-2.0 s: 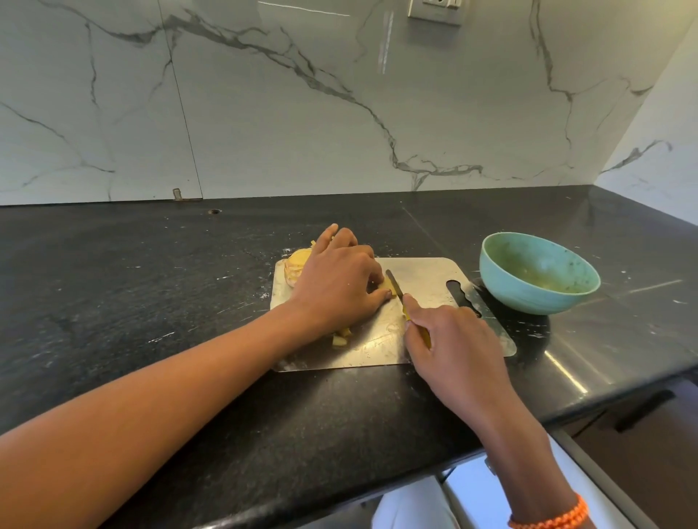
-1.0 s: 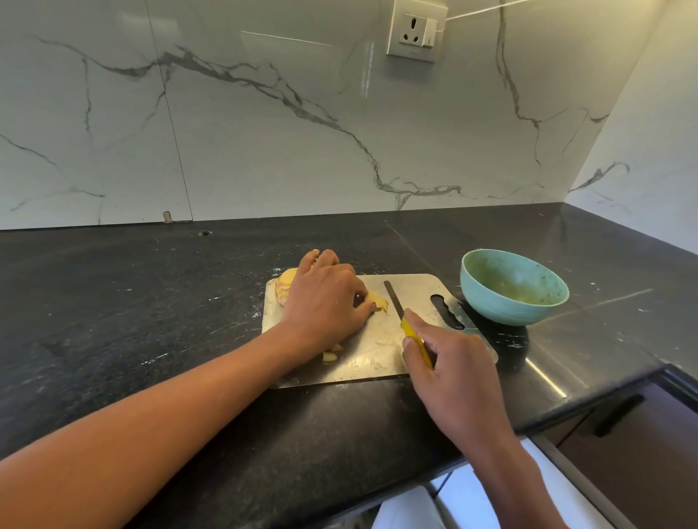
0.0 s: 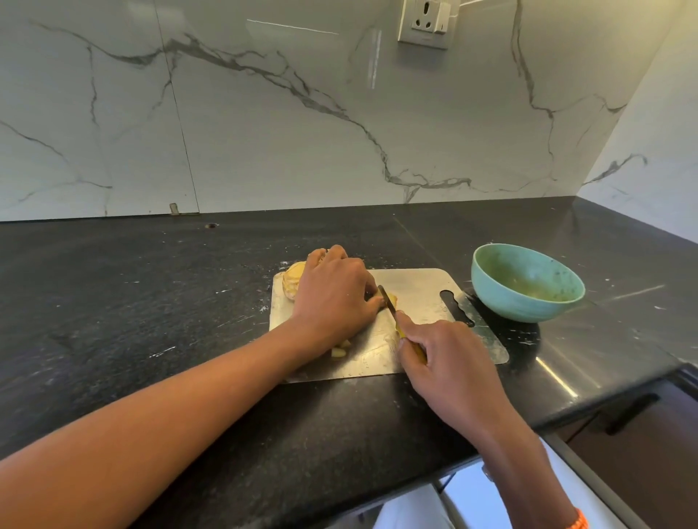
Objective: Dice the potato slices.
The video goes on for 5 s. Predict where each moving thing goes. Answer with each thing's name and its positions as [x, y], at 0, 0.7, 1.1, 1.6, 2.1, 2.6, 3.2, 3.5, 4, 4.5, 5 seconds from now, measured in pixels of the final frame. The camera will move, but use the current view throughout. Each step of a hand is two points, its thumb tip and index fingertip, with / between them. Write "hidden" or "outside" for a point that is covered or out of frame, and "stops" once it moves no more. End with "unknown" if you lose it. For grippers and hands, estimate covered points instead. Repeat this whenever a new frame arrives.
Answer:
yellow-handled knife: [398, 326] [441, 311] [433, 309] [433, 311] [433, 311] [425, 320] [419, 314] [415, 319] [410, 319] [420, 346] [408, 315]
left hand: [389, 290]/[374, 284] [387, 287]/[377, 279] [384, 291]/[397, 283] [387, 293]/[390, 288] [400, 295]/[388, 291] [387, 290]/[381, 282] [391, 289]/[385, 282] [403, 291]/[390, 277] [400, 290]/[387, 283] [398, 286]/[383, 277] [395, 289]/[383, 275]
right hand: [400, 334]/[392, 302] [443, 324]/[447, 290] [436, 316]/[438, 286] [436, 317]/[439, 287] [434, 319]/[437, 288] [425, 330]/[424, 298] [420, 327]/[415, 294] [416, 331]/[409, 299] [410, 328]/[403, 297] [424, 361]/[414, 327] [408, 325]/[404, 291]

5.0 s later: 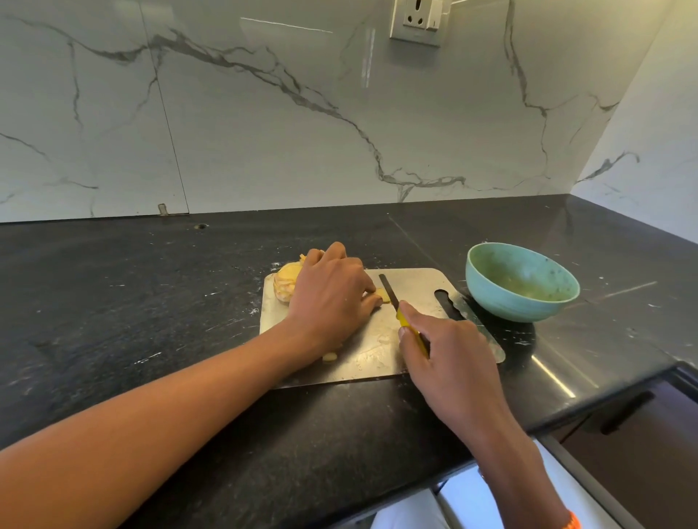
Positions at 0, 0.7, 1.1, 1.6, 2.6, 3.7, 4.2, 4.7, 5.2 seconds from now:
yellow-handled knife: [401, 316] [398, 330] [411, 339] [392, 318] [432, 314] [352, 336] [368, 325] [396, 305] [423, 310]
potato slice: [382, 296] [388, 299] [382, 296] [378, 296] [316, 329] [316, 329] [316, 329] [316, 329] hidden
potato slice: hidden hidden hidden hidden hidden hidden hidden [328, 253] [380, 310]
left hand: [388, 290]/[376, 276] [385, 287]/[369, 283] [383, 287]/[368, 280] [372, 281]/[365, 273] [375, 284]/[365, 280] [337, 243]/[341, 245] [319, 240]/[335, 244] [325, 242]/[334, 242] [388, 302]/[383, 294]
right hand: [401, 327]/[397, 292] [398, 341]/[391, 309] [411, 353]/[408, 316] [389, 328]/[385, 295] [440, 336]/[439, 303] [371, 353]/[359, 320] [383, 344]/[375, 311] [419, 317]/[414, 296] [443, 309]/[444, 297]

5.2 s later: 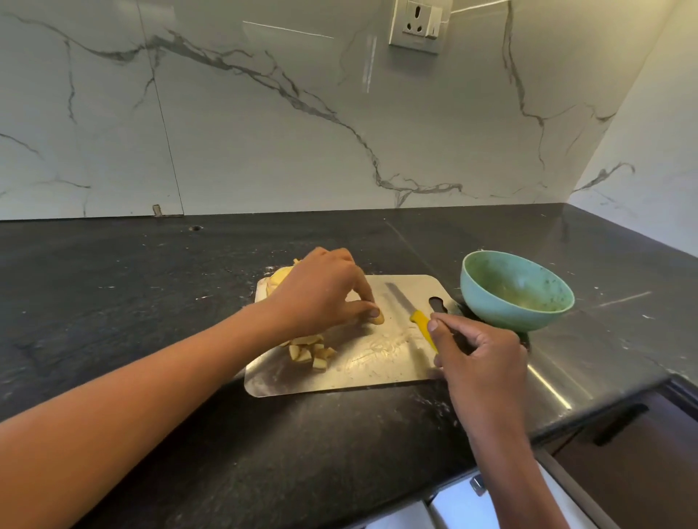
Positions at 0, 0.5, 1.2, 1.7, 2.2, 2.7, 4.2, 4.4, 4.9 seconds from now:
yellow-handled knife: [418, 317] [400, 322] [384, 320] [395, 321] [390, 325] [405, 335] [376, 316] [378, 321] [402, 343]
potato slice: [374, 316] [370, 303] [370, 301] [372, 301] [372, 302] [370, 296] [374, 298] stops
left hand: [382, 309]/[378, 300] [377, 294]/[374, 283] [372, 288]/[365, 278] [374, 290]/[366, 283] [375, 289]/[363, 283] stops
right hand: [437, 317]/[439, 304] [400, 328]/[403, 302] [384, 324]/[379, 291] [394, 325]/[389, 292] [390, 329]/[384, 294] [402, 345]/[399, 309] [379, 319]/[371, 289] [376, 322]/[369, 294] [402, 353]/[398, 317]

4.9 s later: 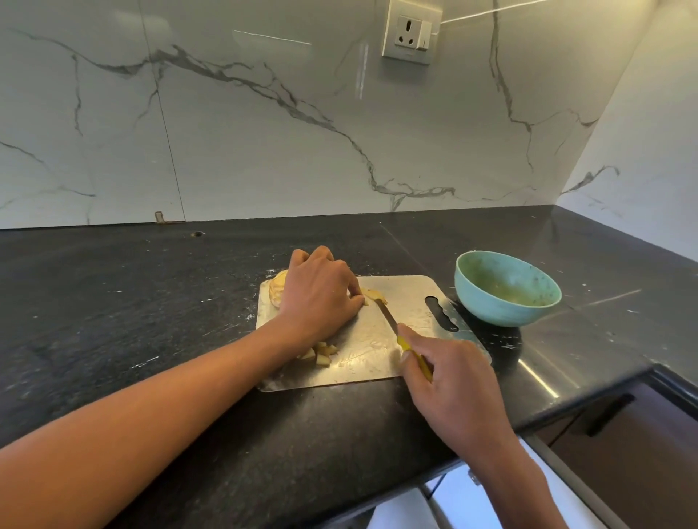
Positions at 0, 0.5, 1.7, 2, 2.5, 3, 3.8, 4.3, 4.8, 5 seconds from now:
yellow-handled knife: [400, 339] [412, 302] [394, 319] [392, 317] [391, 318] [387, 317] [396, 340] [380, 311] [385, 329] [391, 339]
left hand: [368, 286]/[358, 282] [374, 288]/[374, 279] [362, 285]/[364, 278] [365, 283]/[366, 275] [365, 282]/[357, 278] [376, 289]/[365, 278] [372, 284]/[359, 278] stops
right hand: [400, 348]/[395, 314] [414, 316]/[408, 286] [394, 318]/[390, 286] [391, 319]/[386, 287] [392, 317]/[387, 284] [390, 321]/[384, 288] [396, 348]/[390, 312] [382, 317]/[375, 286] [386, 338]/[378, 304] [391, 350]/[385, 313]

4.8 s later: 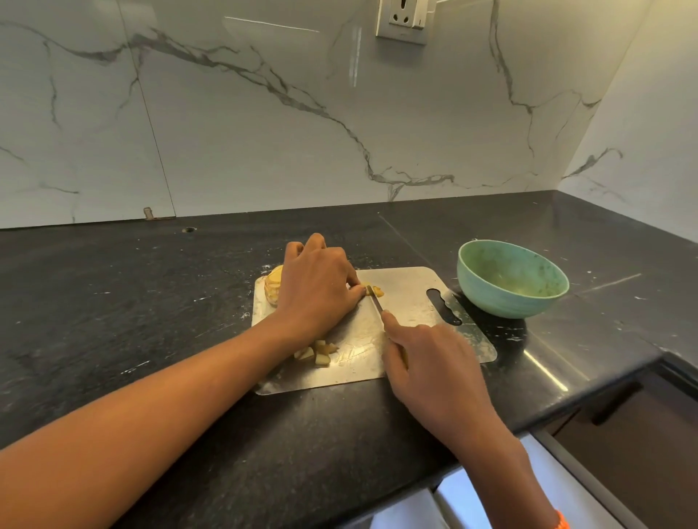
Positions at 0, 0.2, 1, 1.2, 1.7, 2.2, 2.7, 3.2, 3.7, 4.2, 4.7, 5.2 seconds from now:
yellow-handled knife: [386, 325] [393, 335] [371, 311] [377, 319] [412, 303] [414, 305] [384, 320] [391, 314] [394, 314] [386, 319] [389, 312] [412, 299]
potato slice: [373, 291] [372, 290] [368, 289] [369, 291] [365, 288] [372, 310] [337, 325] stops
potato slice: hidden hidden hidden hidden hidden hidden hidden [284, 272] [285, 274] [285, 273] [347, 286] [355, 287]
left hand: [370, 276]/[355, 270] [369, 276]/[357, 269] [358, 274]/[351, 275] [360, 275]/[351, 274] [358, 269]/[366, 258] [351, 285]/[373, 302] [314, 243]/[337, 259] [296, 240]/[321, 246] [294, 283]/[282, 272] [293, 281]/[284, 266] [351, 274]/[351, 265] [364, 269]/[363, 263]
right hand: [388, 335]/[379, 299] [394, 348]/[385, 308] [373, 316]/[363, 285] [379, 326]/[369, 291] [418, 310]/[415, 283] [423, 310]/[417, 289] [395, 327]/[384, 303] [405, 321]/[395, 300] [409, 318]/[398, 299] [401, 324]/[391, 305] [411, 320]/[399, 301] [431, 303]/[423, 286]

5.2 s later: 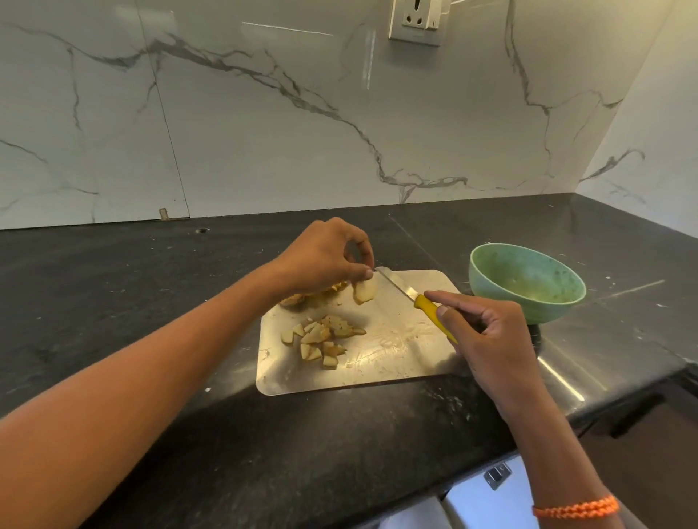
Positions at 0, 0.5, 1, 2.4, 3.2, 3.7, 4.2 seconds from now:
yellow-handled knife: [421, 302] [413, 311] [399, 310] [387, 311] [407, 332] [383, 314] [409, 344]
potato slice: [364, 289] [378, 304] [378, 294] stops
left hand: [373, 272]/[372, 265] [383, 300]/[376, 289] [381, 288]/[372, 280] stops
right hand: [441, 307]/[432, 290] [422, 315]/[416, 289] [400, 314]/[396, 279] [387, 312]/[382, 281] [404, 342]/[400, 303] [383, 319]/[375, 287] [409, 355]/[401, 314]

